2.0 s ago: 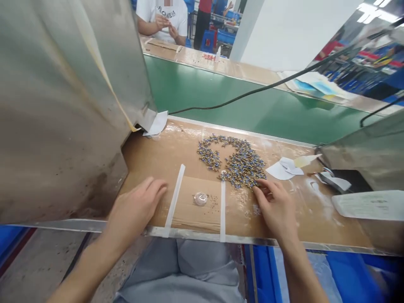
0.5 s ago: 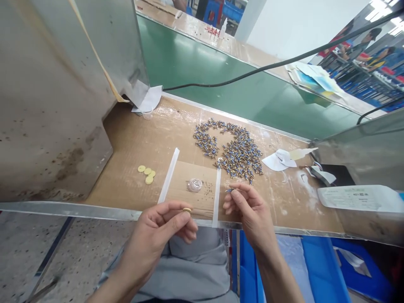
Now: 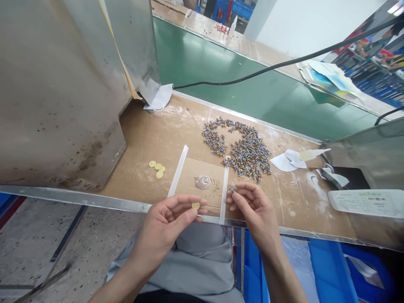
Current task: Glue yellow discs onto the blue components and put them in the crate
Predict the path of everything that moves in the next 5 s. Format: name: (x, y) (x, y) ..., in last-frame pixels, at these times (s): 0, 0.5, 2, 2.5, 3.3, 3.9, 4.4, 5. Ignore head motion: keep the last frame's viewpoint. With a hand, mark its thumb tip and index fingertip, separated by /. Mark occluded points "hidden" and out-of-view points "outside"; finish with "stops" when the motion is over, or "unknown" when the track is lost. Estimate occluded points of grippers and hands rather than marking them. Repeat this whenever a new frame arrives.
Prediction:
yellow disc: (196, 205) (196, 205) (196, 205) (193, 205) (189, 200) stops
small blue figurine component: (232, 189) (227, 197) (230, 192) (218, 192) (209, 180) (205, 180) (203, 181) (203, 183)
left hand: (201, 207)/(201, 202) (200, 204)/(198, 204) (197, 207)/(202, 201) (199, 208)/(200, 200) (191, 202)/(193, 198) stops
right hand: (234, 193)/(234, 189) (232, 197)/(228, 194) (231, 197)/(228, 193) (224, 193)/(220, 193) (223, 183)/(209, 182) (213, 179)/(204, 175) (211, 182)/(202, 178) (211, 183)/(202, 179)

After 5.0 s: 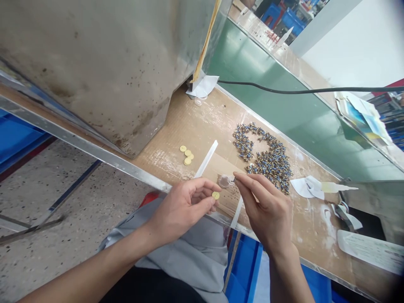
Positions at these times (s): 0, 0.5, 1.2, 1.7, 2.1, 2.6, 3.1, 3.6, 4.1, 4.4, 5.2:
yellow disc: (216, 195) (216, 195) (215, 195) (216, 195) (223, 207) (231, 216) (231, 218) (231, 218) (230, 218) (230, 220) hidden
small blue figurine component: (233, 181) (240, 180) (239, 182) (242, 184) (238, 209) (238, 218) (238, 220) stops
left hand: (217, 199)/(222, 194) (218, 198)/(222, 193) (217, 198)/(221, 194) (217, 199)/(221, 194) (227, 212)/(231, 205) (231, 222)/(244, 210) (229, 220)/(245, 211) (227, 220)/(245, 213) (227, 221)/(245, 216) (226, 225)/(245, 215) (229, 223)/(246, 217)
right hand: (240, 184)/(233, 177) (248, 183)/(240, 178) (247, 185)/(241, 179) (250, 187)/(244, 182) (247, 217)/(245, 211) (248, 227)/(244, 221) (250, 228)/(243, 222) (249, 227)/(241, 222) (249, 230)/(241, 222) (251, 232)/(242, 223) (250, 242)/(239, 226)

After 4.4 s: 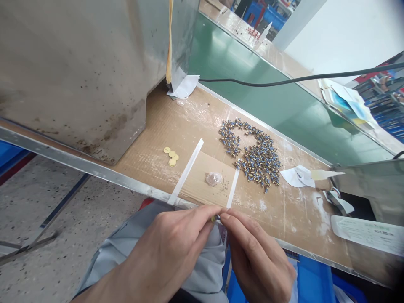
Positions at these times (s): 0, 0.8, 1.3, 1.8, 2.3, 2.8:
small blue figurine component: (218, 217) (217, 218) (216, 218) (212, 217) (211, 224) (214, 231)
left hand: (211, 223)/(228, 211) (210, 221)/(226, 214) (207, 218)/(222, 217) (200, 214)/(219, 216) (201, 216)/(213, 218) (205, 222)/(213, 226)
right hand: (235, 228)/(223, 220) (235, 238)/(220, 223) (226, 241)/(219, 225) (224, 239)/(211, 224) (225, 226)/(223, 213) (218, 225)/(220, 220)

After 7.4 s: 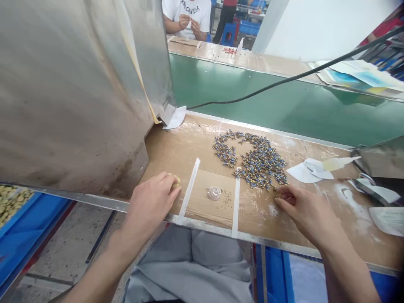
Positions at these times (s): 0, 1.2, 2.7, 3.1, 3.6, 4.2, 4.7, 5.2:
yellow disc: (177, 179) (195, 202) stops
small blue figurine component: (275, 191) (239, 198) (222, 191) (218, 193) (219, 191) (220, 191) stops
left hand: (176, 185)/(177, 189) (194, 204)/(195, 199) stops
right hand: (279, 199)/(278, 196) (242, 200)/(242, 195) (228, 191)/(223, 189) (227, 196)/(216, 193) (228, 193)/(217, 191) (228, 192)/(219, 190) (229, 193)/(221, 190) (229, 191)/(223, 189)

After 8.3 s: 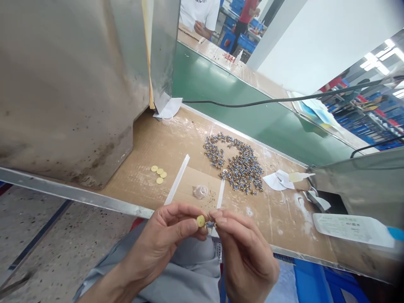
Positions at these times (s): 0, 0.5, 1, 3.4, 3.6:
left hand: (203, 221)/(203, 216) (207, 227)/(207, 220) (206, 228)/(206, 220) (201, 226)/(199, 208) (204, 226)/(202, 207)
right hand: (219, 226)/(216, 224) (219, 227)/(214, 226) (219, 228)/(214, 226) (215, 249)/(207, 242) (217, 250)/(215, 244)

